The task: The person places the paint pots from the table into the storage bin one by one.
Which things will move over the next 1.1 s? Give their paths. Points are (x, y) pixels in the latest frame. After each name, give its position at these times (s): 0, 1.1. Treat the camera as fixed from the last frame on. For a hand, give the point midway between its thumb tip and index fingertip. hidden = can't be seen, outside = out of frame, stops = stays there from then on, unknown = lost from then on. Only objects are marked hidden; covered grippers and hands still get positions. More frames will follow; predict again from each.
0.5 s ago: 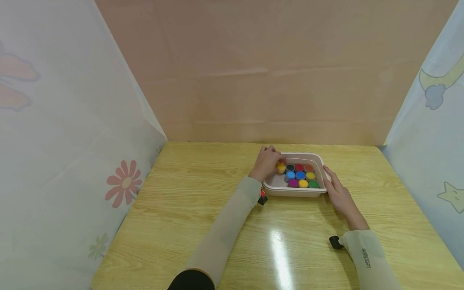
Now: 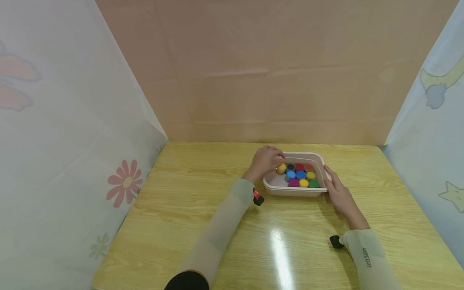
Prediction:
left hand: (288, 162) (271, 170)

